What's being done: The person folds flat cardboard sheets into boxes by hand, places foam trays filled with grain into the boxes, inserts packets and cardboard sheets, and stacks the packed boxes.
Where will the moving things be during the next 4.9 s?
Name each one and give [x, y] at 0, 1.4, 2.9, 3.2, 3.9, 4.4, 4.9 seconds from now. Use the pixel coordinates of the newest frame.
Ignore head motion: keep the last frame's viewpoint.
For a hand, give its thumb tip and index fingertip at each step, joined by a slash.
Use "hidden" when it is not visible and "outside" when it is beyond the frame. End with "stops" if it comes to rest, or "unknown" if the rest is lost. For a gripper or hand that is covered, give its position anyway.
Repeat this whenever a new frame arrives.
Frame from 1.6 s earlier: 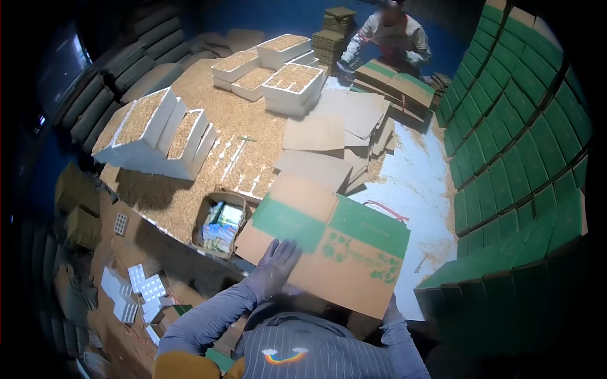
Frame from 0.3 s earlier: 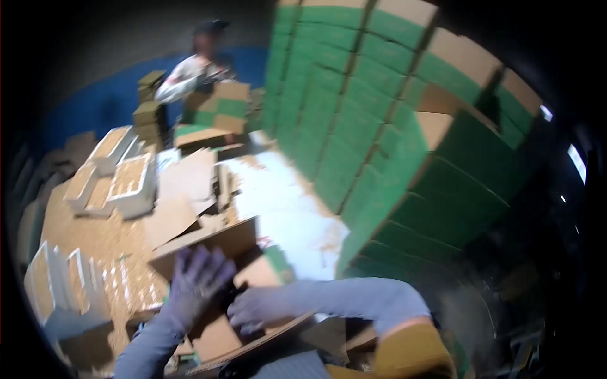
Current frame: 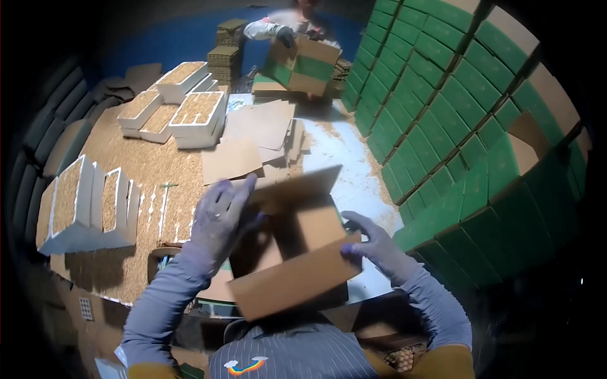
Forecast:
green and brown cardboard box: [286, 248] [304, 255] [285, 311] [279, 263] [263, 262] stops
white foam tray of grain: [182, 213] [181, 214] [264, 251] [270, 265] [262, 268] stops
plain cardboard sheet: [241, 197] [241, 197] [241, 197] [241, 197] [271, 164] [337, 170] [362, 169]
left hand: [256, 226]/[253, 181] [193, 230]/[180, 239] [205, 252]/[193, 227] [220, 255]/[203, 233] [165, 282]/[161, 281] [188, 276]/[178, 275] [164, 264]/[158, 259]
right hand: [343, 254]/[344, 221] [352, 213]/[350, 215] [313, 216]/[305, 208] [309, 200]/[301, 209] [299, 174]/[298, 168] [371, 211]/[369, 200] [395, 228]/[392, 212]

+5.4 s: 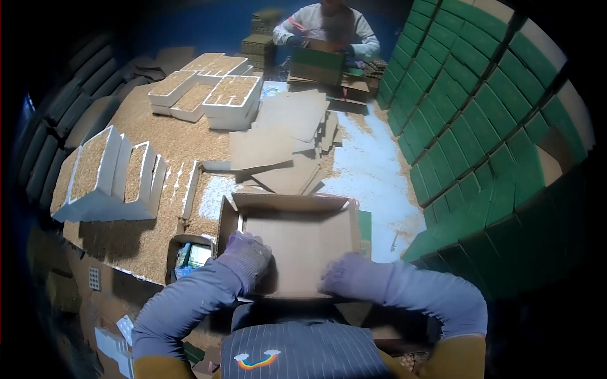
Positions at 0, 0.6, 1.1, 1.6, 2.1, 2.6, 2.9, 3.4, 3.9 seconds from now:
green and brown cardboard box: [289, 248] [291, 246] [389, 298] hidden [589, 182] [566, 139] stops
green and brown cardboard box: [362, 232] [362, 232] [362, 232] [362, 232] [362, 232] [309, 248] [323, 250] [339, 228] [322, 231]
plain cardboard sheet: [296, 251] [288, 254] [384, 308] hidden hidden hidden hidden hidden hidden
left hand: [258, 268]/[257, 262] [246, 250]/[243, 249] [352, 249]/[357, 213] [552, 200]/[555, 162] [565, 207]/[559, 151] [290, 306]/[289, 270] [280, 288]/[290, 269] [283, 182]/[280, 148] [287, 198]/[292, 159]
right hand: [334, 289]/[334, 287] [326, 240]/[328, 237] [400, 330]/[392, 322] unknown

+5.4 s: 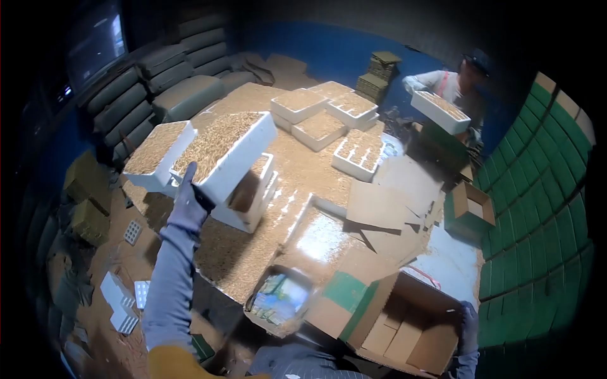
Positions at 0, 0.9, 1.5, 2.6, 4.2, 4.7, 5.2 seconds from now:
green and brown cardboard box: [408, 322] [390, 323] [390, 323] [390, 323] hidden hidden hidden
green and brown cardboard box: [340, 294] [340, 294] [340, 294] [340, 294] [340, 294] [340, 294] [394, 317]
white foam tray of grain: [223, 152] [405, 323] [387, 305] hidden hidden hidden hidden
plain cardboard sheet: [377, 206] [377, 206] [381, 211] [397, 328] hidden hidden hidden
left hand: [193, 161]/[211, 161] [382, 318]/[359, 292] [331, 296]/[330, 288] [405, 321]/[417, 313] unknown
right hand: [466, 306]/[457, 306] [452, 288]/[441, 298] [407, 230]/[402, 223] [413, 366]/[410, 361] unknown

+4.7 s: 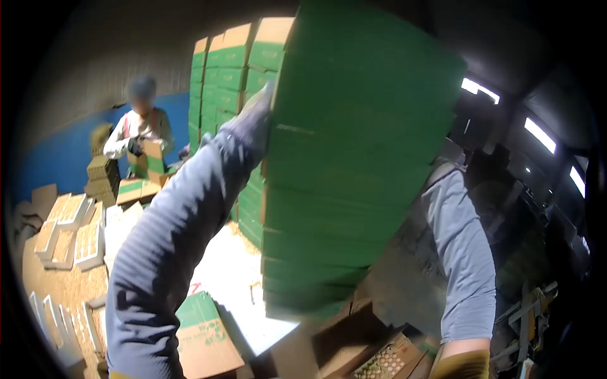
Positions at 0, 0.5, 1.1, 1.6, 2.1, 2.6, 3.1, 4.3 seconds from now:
green and brown cardboard box: [370, 71] [320, 62] stops
green and brown cardboard box: [204, 336] [165, 338] [140, 339] [126, 333] [133, 341] [133, 340] [152, 344] [156, 358]
left hand: [299, 111]/[303, 84] [161, 337]/[143, 311] [126, 357]/[123, 345] [108, 329]/[101, 299] [124, 332]/[112, 304] [108, 337]/[87, 309] [120, 345]/[116, 339] [84, 308]/[91, 302]
right hand: [404, 120]/[404, 124] [389, 279]/[386, 271] [183, 319]/[177, 299] [146, 342]/[151, 335] [143, 355]/[151, 353] [155, 328]/[165, 309] [159, 289]/[163, 296] [148, 287]/[151, 288]

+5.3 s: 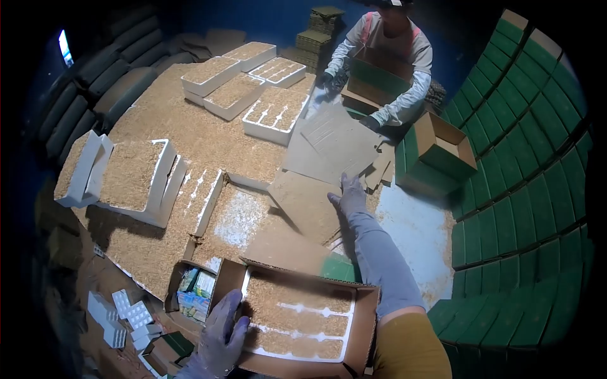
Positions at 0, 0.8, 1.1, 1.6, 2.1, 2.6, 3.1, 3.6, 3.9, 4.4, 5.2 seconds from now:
plain cardboard sheet: [340, 140] [356, 134] [341, 142] [329, 156] [371, 261] [393, 347] [335, 350] [296, 334] [297, 317] [313, 322] hidden
small printed packet: hidden hidden hidden [196, 281] [205, 288] [209, 285] [258, 333] hidden hidden hidden hidden
left hand: [243, 323]/[236, 296] [236, 317]/[233, 291] [230, 319]/[231, 293] [237, 318]/[234, 293] [206, 293]/[196, 285] [214, 288]/[204, 282] [229, 336]/[232, 323] [255, 336]/[263, 326] [232, 304]/[236, 279] [263, 319]/[254, 291] unknown
right hand: [330, 196]/[346, 175] [360, 157]/[386, 145] [331, 169]/[332, 141] [332, 188]/[336, 183] [402, 258]/[402, 245] [432, 346]/[435, 340] [324, 374]/[310, 364] [328, 370]/[329, 351] [362, 339]/[359, 322] [355, 322]/[345, 312] unknown

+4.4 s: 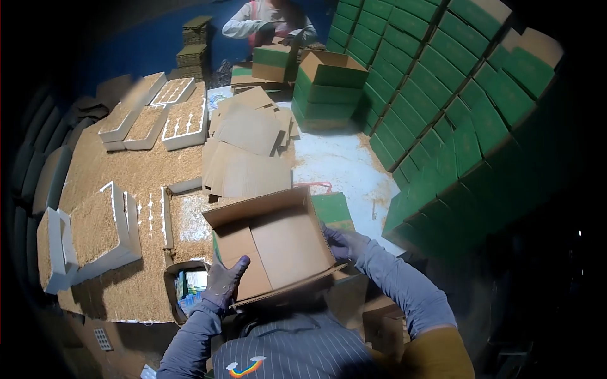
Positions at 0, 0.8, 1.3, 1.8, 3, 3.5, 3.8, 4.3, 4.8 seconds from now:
green and brown cardboard box: [273, 248] [513, 289] hidden hidden hidden hidden hidden hidden hidden
green and brown cardboard box: [332, 210] [332, 210] [332, 210] [332, 210] [332, 210] [332, 210] [332, 210] [332, 210] [305, 236]
stack of green boxes: [465, 175] [465, 175] [465, 175] [469, 138] [493, 163] [513, 176] [515, 165] [496, 164] [490, 178]
left hand: [247, 259]/[230, 248] [473, 161]/[467, 102] [560, 85]/[548, 52] [544, 61]/[530, 45] unknown
right hand: [317, 228]/[310, 232] [500, 303]/[492, 291] unknown

